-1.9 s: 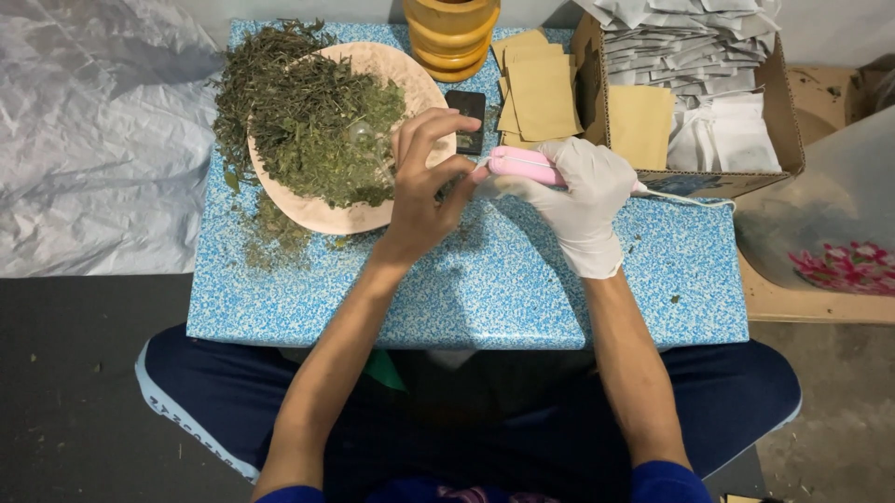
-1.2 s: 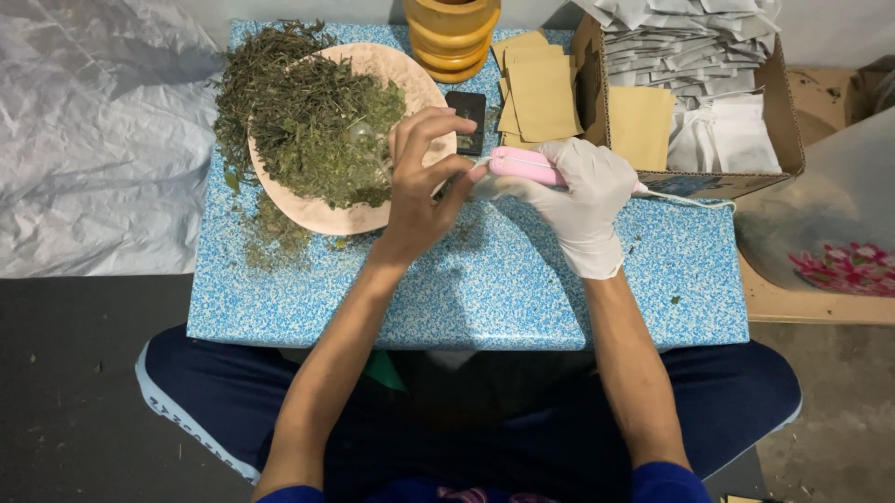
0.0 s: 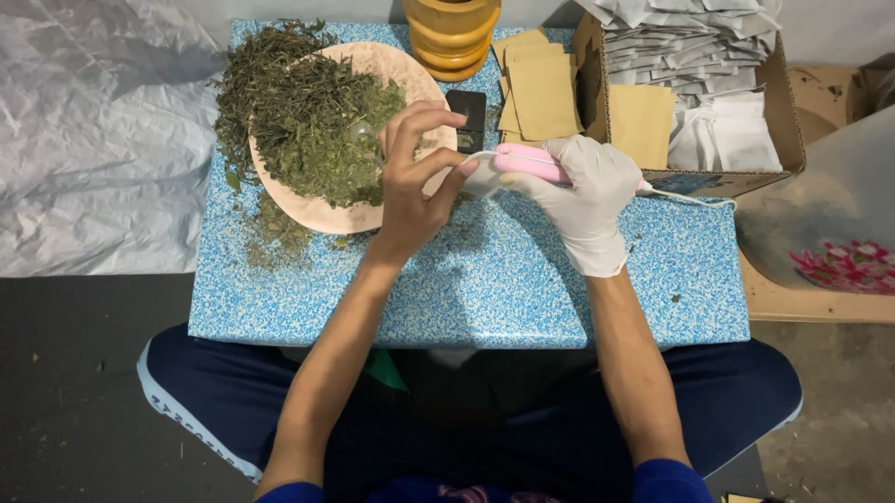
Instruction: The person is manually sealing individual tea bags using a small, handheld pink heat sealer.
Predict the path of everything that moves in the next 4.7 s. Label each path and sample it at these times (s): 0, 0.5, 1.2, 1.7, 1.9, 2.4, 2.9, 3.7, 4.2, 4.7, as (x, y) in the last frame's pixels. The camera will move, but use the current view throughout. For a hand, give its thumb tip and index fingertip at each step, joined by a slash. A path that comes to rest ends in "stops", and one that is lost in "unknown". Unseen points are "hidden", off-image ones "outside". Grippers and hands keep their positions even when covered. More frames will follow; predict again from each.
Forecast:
pink handheld heat sealer: (552, 166) (554, 166) (557, 166) (559, 165) (560, 165) (596, 151) (558, 161) (536, 169) stops
white tea bag: (482, 175) (478, 170) (474, 166) (474, 167) (475, 166) (433, 135) (481, 166) (483, 171) (485, 174) (485, 183)
left hand: (481, 156)/(473, 171) (475, 151)/(465, 167) (462, 147)/(457, 163) (461, 148)/(456, 165) (460, 148)/(457, 164) (421, 128)/(417, 143) (466, 151)/(468, 164) (488, 169)/(489, 172) stops
right hand: (495, 174)/(541, 154) (497, 173)/(542, 154) (499, 173)/(543, 154) (501, 173)/(546, 156) (502, 172)/(547, 153) (547, 148)/(581, 137) (495, 175)/(551, 142) (477, 192)/(518, 151) (478, 187)/(518, 154) (477, 187)/(513, 162)

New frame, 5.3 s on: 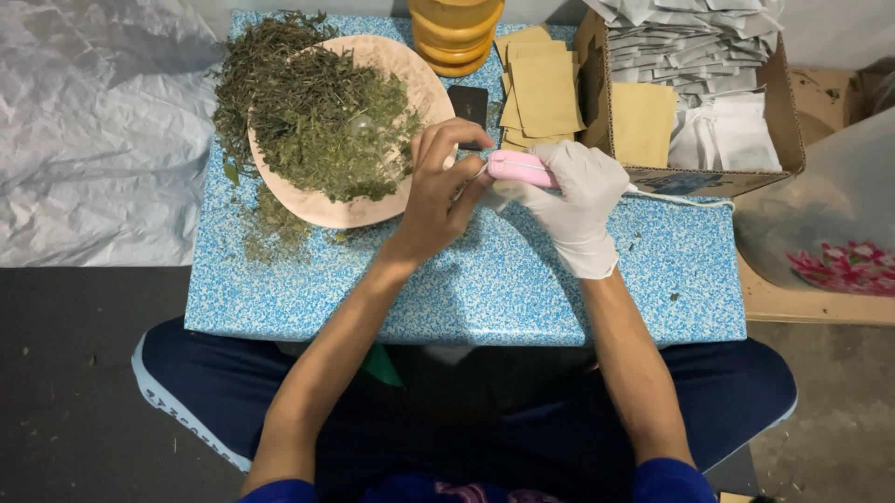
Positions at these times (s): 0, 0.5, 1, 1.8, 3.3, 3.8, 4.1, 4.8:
pink handheld heat sealer: (544, 172) (544, 171) (546, 171) (546, 171) (576, 167) (518, 200) (515, 212) (541, 220)
white tea bag: (494, 191) (494, 191) (494, 190) (490, 188) (422, 147) (436, 156) (466, 175) (503, 216)
left hand: (496, 168)/(486, 179) (496, 167)/(485, 178) (490, 169)/(483, 179) (490, 163)/(482, 174) (404, 136)/(414, 140) (424, 143)/(422, 153) (464, 153)/(455, 148) (495, 208)/(491, 196)
right hand: (486, 188)/(524, 160) (489, 186)/(525, 157) (487, 186)/(525, 157) (490, 181)/(528, 157) (517, 175)/(554, 159) (474, 219)/(500, 201) (480, 242)/(511, 211) (505, 267)/(520, 150)

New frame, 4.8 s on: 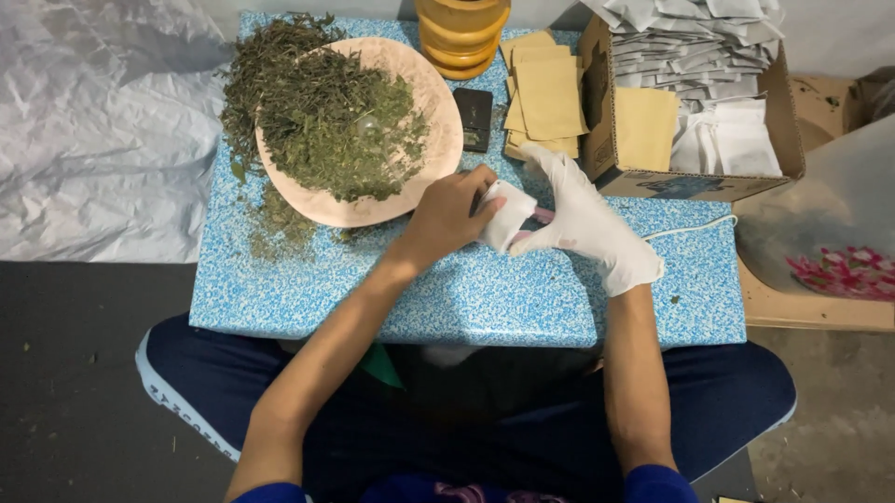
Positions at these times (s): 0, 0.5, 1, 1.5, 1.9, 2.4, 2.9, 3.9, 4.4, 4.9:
tan paper pouch: (550, 98) (550, 98) (550, 98) (556, 88) (558, 82) (553, 83) (561, 78) (511, 159) (499, 168) (506, 142)
left hand: (498, 206)/(494, 193) (493, 180)/(494, 150) (518, 150)/(524, 105) (523, 141)/(533, 92) (527, 134)/(539, 89) (535, 128)/(532, 88) (520, 122)/(534, 77) (509, 148)/(507, 123) (506, 147)/(504, 136) (537, 171)/(524, 162)
right hand: (507, 263)/(523, 148) (505, 208)/(568, 96) (501, 183)/(563, 93) (512, 158)/(554, 96) (519, 153)/(562, 94) (526, 148)/(562, 97) (541, 144)/(583, 88) (539, 162)/(535, 162) (531, 174)/(529, 169) (555, 147)/(549, 154)

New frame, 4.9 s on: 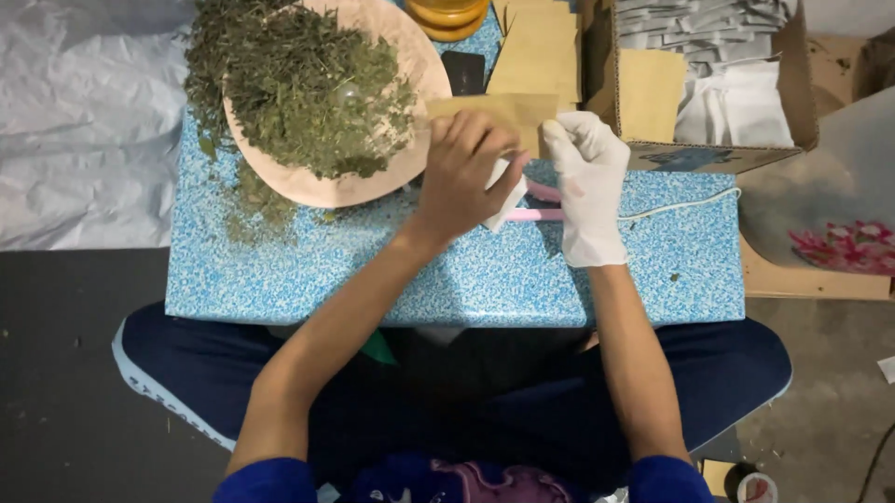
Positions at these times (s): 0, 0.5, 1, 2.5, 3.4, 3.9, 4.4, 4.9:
tan paper pouch: (492, 123) (476, 114) (477, 113) (486, 133) (493, 138) (494, 147) (481, 145) (468, 135)
left hand: (527, 152)/(513, 142) (525, 145)/(502, 150) (510, 147)/(510, 154) (524, 175)/(520, 112) (504, 158)/(524, 97) (494, 158)/(522, 102) (499, 162)/(512, 98) (519, 164)/(495, 102)
right hand: (547, 125)/(541, 133) (510, 145)/(516, 148) (507, 150)/(521, 145) (527, 159)/(550, 127) (501, 155)/(512, 159) (478, 184)/(481, 170) (513, 167)/(503, 170) (537, 156)/(504, 141)

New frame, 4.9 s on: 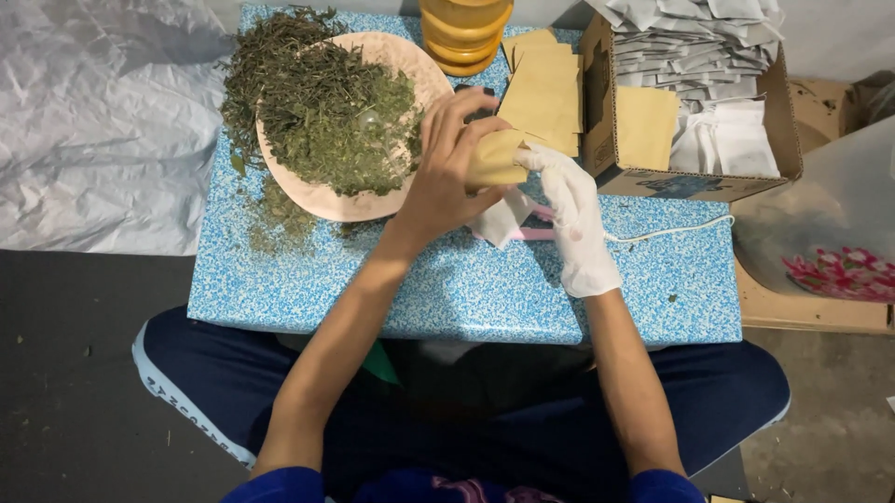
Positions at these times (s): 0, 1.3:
white tea bag: (501, 218) (536, 168)
right hand: (546, 176)/(515, 163) (546, 159)/(551, 153)

